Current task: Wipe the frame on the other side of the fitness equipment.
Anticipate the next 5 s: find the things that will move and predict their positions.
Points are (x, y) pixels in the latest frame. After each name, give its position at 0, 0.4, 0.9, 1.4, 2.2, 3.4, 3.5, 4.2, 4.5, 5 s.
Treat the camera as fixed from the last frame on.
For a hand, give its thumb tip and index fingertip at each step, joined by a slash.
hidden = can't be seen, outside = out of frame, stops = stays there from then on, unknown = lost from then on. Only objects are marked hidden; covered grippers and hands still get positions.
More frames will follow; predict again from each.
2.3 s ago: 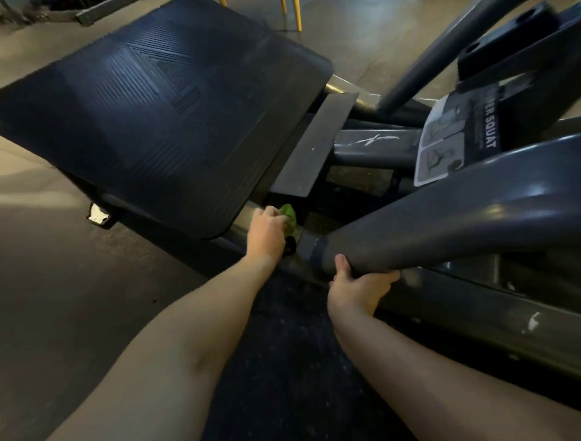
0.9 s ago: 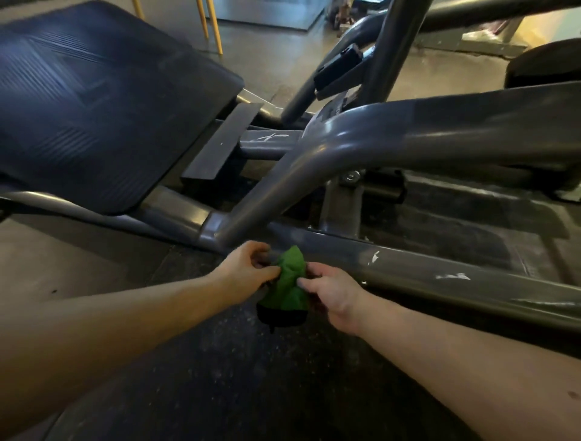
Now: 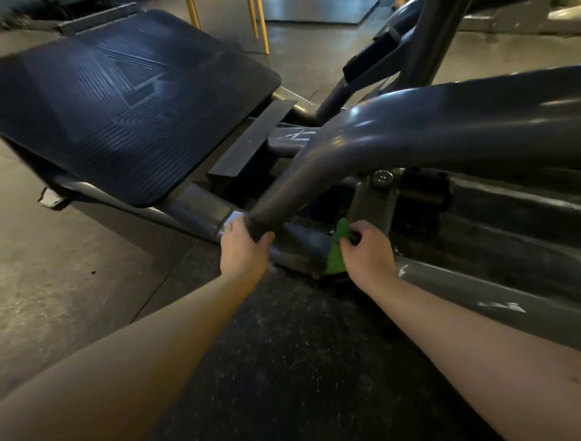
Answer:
green cleaning cloth with black trim: (340, 248) (304, 246) (325, 247) (338, 242) (349, 235) (339, 241) (348, 256) (356, 278) (343, 266) (398, 289)
left hand: (270, 234)/(251, 217) (265, 226)/(252, 212) (293, 250)/(273, 240) (316, 262)/(303, 240) (333, 267)/(323, 239) (330, 266)/(323, 240) (330, 266)/(324, 240) (292, 262)/(289, 245) (293, 260)/(288, 247) (361, 277)/(358, 251)
right hand: (341, 237)/(346, 229) (313, 256)/(304, 246) (329, 261)/(324, 250) (337, 251)/(338, 237) (357, 246)/(353, 226) (348, 259)/(340, 238) (364, 276)/(350, 252) (387, 311)/(359, 282) (337, 293)/(323, 276) (407, 327)/(394, 285)

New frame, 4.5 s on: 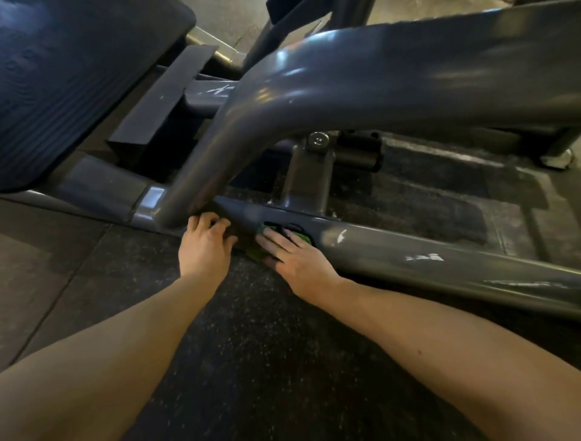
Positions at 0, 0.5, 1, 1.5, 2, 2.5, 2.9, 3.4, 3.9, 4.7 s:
green cleaning cloth with black trim: (286, 238) (340, 255) (334, 238) (356, 226) (343, 242) (355, 230) (335, 239) (312, 226) (332, 229) (352, 229)
left hand: (231, 238)/(225, 223) (304, 247)/(300, 221) (305, 248)/(299, 222) (306, 249)/(300, 223) (306, 250)/(301, 224) (307, 247)/(301, 222) (299, 247)/(302, 221) (291, 251)/(299, 221) (309, 246)/(305, 225) (304, 248)/(305, 223)
right hand: (281, 267)/(265, 251) (350, 289)/(336, 251) (339, 250)/(335, 242) (356, 231)/(354, 226) (341, 258)/(334, 244) (358, 241)/(352, 234) (342, 257)/(333, 240) (315, 246)/(310, 239) (331, 254)/(328, 234) (348, 251)/(344, 237)

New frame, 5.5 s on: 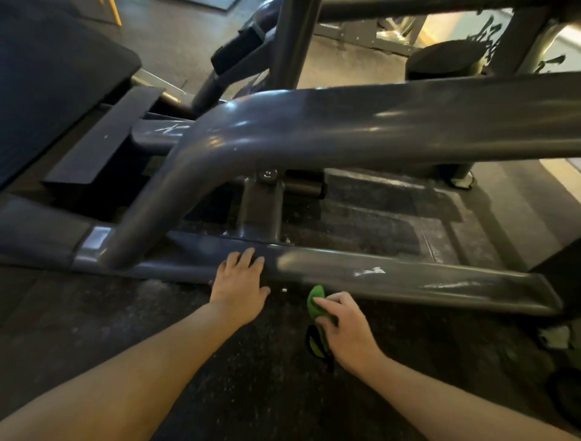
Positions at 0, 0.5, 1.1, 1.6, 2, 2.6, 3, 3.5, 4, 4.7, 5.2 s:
green cleaning cloth with black trim: (318, 314) (308, 341) (298, 345) (285, 354) (297, 348) (303, 324) (361, 338) (349, 266) (376, 266) (361, 272) (381, 270)
left hand: (270, 285)/(265, 254) (305, 329)/(314, 317) (294, 335)/(291, 330) (277, 312)/(272, 320) (278, 304)/(271, 306) (306, 314)/(303, 287) (343, 296)/(347, 291) (323, 278)/(320, 255) stops
right hand: (320, 319)/(312, 301) (321, 342)/(318, 303) (304, 357)/(311, 315) (302, 372)/(299, 335) (309, 341)/(317, 339) (333, 342)/(310, 319) (369, 320)/(368, 318) (350, 277)/(346, 271) (378, 282)/(372, 275) (368, 285)/(358, 272) (388, 283)/(378, 273)

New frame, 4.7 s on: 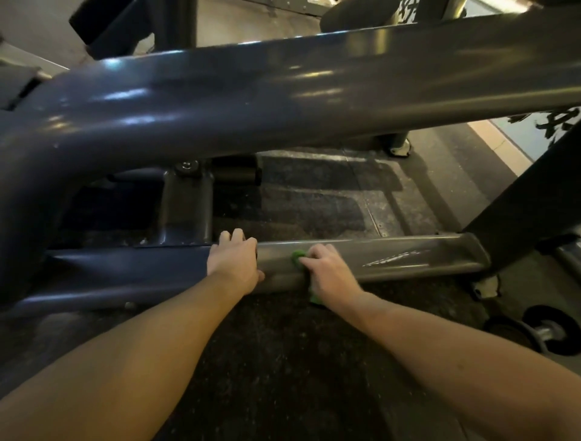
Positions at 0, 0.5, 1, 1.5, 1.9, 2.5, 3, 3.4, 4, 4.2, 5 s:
green cleaning cloth with black trim: (301, 260) (322, 254) (327, 247) (322, 249) (319, 257) (329, 249) (296, 238) (345, 238) (362, 258) (369, 259) (378, 265)
left hand: (261, 272)/(255, 249) (263, 272)/(256, 247) (263, 271)/(256, 246) (263, 272)/(256, 248) (263, 272)/(256, 248) (263, 269)/(256, 247) (265, 271)/(256, 247) (265, 271)/(257, 248) (324, 265)/(317, 247) (347, 266)/(343, 250) (342, 268)/(341, 247)
right hand: (309, 272)/(298, 260) (329, 266)/(320, 257) (332, 239)/(329, 228) (326, 253)/(321, 248) (323, 261)/(317, 254) (337, 254)/(328, 248) (300, 249)/(294, 241) (357, 251)/(351, 231) (362, 269)/(359, 259) (374, 267)/(370, 258) (382, 276)/(378, 257)

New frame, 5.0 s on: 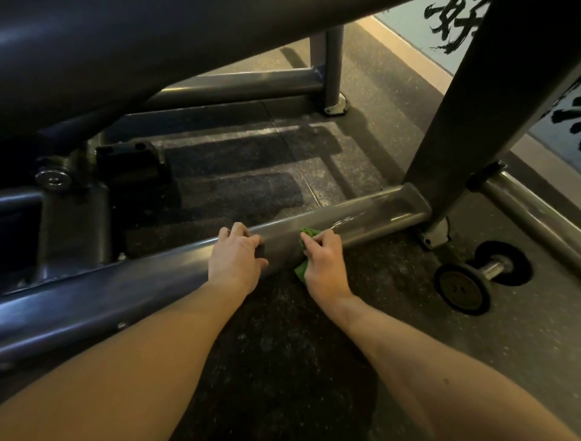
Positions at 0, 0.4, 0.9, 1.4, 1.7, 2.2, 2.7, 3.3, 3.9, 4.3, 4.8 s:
green cleaning cloth with black trim: (307, 244) (328, 226) (330, 229) (330, 232) (341, 228) (338, 231) (319, 237) (359, 225) (361, 221) (335, 216) (368, 202)
left hand: (265, 257)/(262, 233) (265, 258)/(262, 233) (265, 258)/(261, 233) (265, 259)/(262, 235) (265, 258)/(264, 234) (267, 258)/(264, 232) (295, 241)/(290, 224) (308, 245)/(303, 222) stops
right hand: (312, 254)/(306, 235) (329, 244)/(323, 233) (327, 245)/(325, 229) (328, 240)/(326, 231) (348, 227)/(345, 217) (342, 224)/(337, 217) (324, 240)/(317, 231) (363, 221)/(357, 214) (367, 213)/(365, 208) (347, 238)/(334, 214) (369, 217)/(366, 201)

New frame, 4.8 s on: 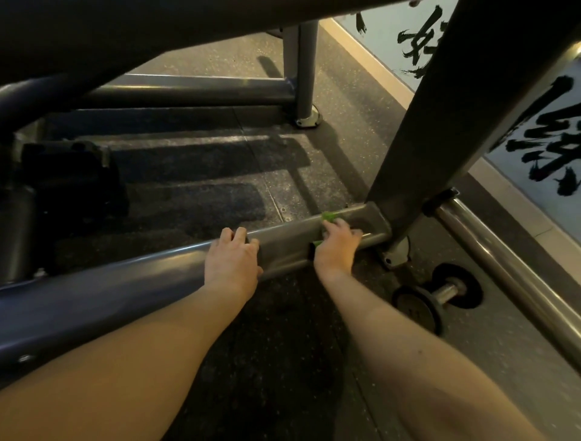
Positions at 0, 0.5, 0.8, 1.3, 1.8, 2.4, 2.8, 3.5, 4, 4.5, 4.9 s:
green cleaning cloth with black trim: (329, 221) (342, 243) (364, 226) (362, 211) (308, 223) (192, 255) (264, 245) (203, 269) outside outside outside
left hand: (261, 265)/(257, 237) (283, 261)/(288, 240) (283, 263)/(290, 240) (288, 257)/(293, 236) (263, 262)/(268, 252) (153, 294)/(151, 279) (113, 306)/(111, 297) outside outside outside outside
right hand: (328, 237)/(327, 219) (348, 238)/(353, 232) (379, 223)/(378, 220) (368, 220)/(364, 208) (317, 243)/(309, 220) (197, 287)/(181, 259) (265, 258)/(259, 242) (212, 297)/(198, 263) (14, 358)/outside outside outside

